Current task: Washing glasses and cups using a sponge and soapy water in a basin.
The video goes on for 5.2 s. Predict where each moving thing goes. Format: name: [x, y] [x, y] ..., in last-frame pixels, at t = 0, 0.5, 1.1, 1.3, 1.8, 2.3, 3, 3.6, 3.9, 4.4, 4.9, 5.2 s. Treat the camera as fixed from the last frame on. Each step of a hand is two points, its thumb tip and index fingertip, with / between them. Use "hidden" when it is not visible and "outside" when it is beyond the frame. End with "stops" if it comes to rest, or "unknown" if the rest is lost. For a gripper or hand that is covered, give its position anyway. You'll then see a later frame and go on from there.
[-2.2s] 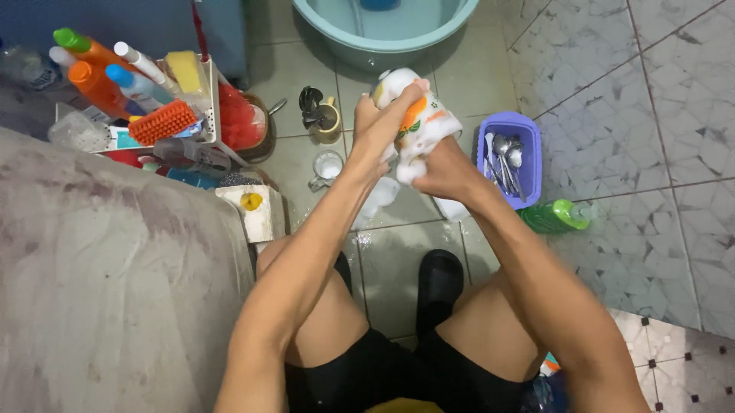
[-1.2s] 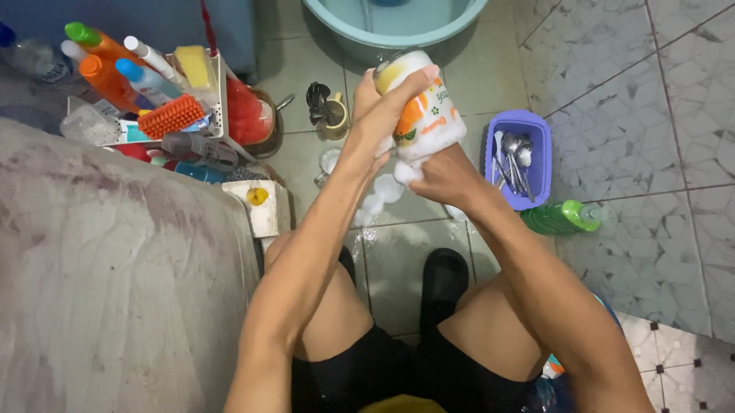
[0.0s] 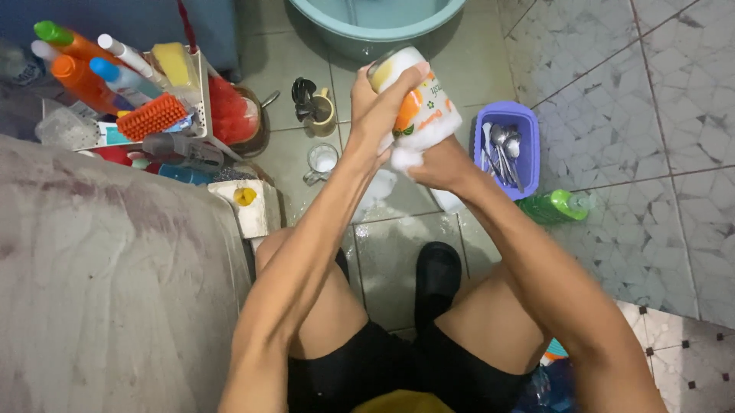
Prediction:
glass mug with orange fruit print: [416, 99] [447, 70] [410, 88] [417, 90] [431, 98] [438, 92] [425, 104] [440, 94] [436, 115] [437, 100] [406, 93] [416, 72]
soapy yellow sponge: [387, 75] [428, 31] hidden hidden hidden [413, 61] [416, 61] [418, 61] [417, 66] [415, 73] [427, 133] [450, 139]
left hand: [422, 67]/[395, 66] [438, 50]/[433, 39] [416, 62]/[385, 54] [418, 66]/[398, 59] [432, 67]/[405, 71] [433, 70]/[407, 50] [424, 47]/[378, 70] [423, 71]/[423, 54] [437, 79]/[408, 94] [426, 73]/[406, 48] [395, 56]/[356, 76] [400, 53]/[381, 17]
right hand: [389, 159]/[386, 126] [426, 140]/[439, 80] [406, 150]/[389, 104] [404, 152]/[386, 110] [423, 151]/[409, 119] [415, 142]/[413, 97] [393, 137]/[392, 95] [406, 153]/[401, 126] [411, 159]/[406, 139] [443, 117]/[445, 115] [413, 149]/[399, 126] [446, 103]/[431, 86]

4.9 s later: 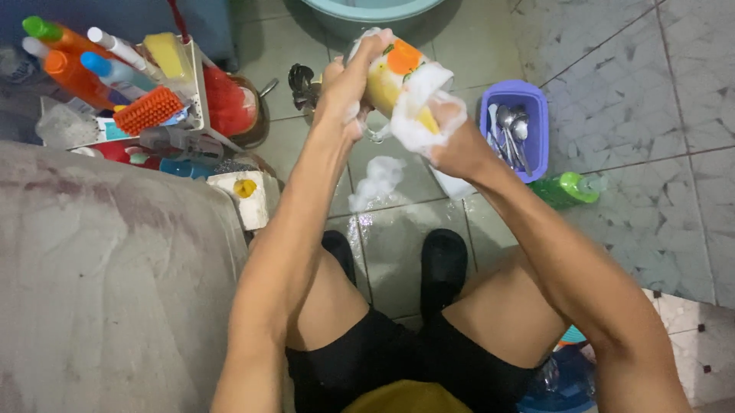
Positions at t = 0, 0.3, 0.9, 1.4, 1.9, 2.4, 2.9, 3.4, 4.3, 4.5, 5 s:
glass mug with orange fruit print: [400, 76] [407, 52] [410, 51] [429, 47] [413, 57] [452, 87] [440, 106] [395, 96] [446, 51] [449, 45] [410, 82]
soapy yellow sponge: [423, 117] [445, 123] [422, 123] [460, 111] [430, 104] hidden hidden hidden [485, 120] [479, 114] [433, 147]
left hand: [384, 36]/[348, 59] [387, 31]/outside [387, 14]/[403, 26] [401, 34]/[424, 26] [361, 1]/[393, 33] [430, 20]/[442, 49] [424, 56]/[418, 72] [381, 57]/[381, 64] [407, 91]/[417, 57] [397, 74]/[403, 75] [385, 24]/[403, 46]
right hand: [409, 135]/[393, 111] [440, 85]/[425, 66] [409, 123]/[395, 99] [430, 108]/[437, 65] [421, 130]/[414, 104] [448, 147]/[454, 123] [435, 161]/[437, 139] [398, 154]/[400, 134] [456, 84]/[479, 61] [449, 87]/[467, 56] [421, 158]/[416, 136]

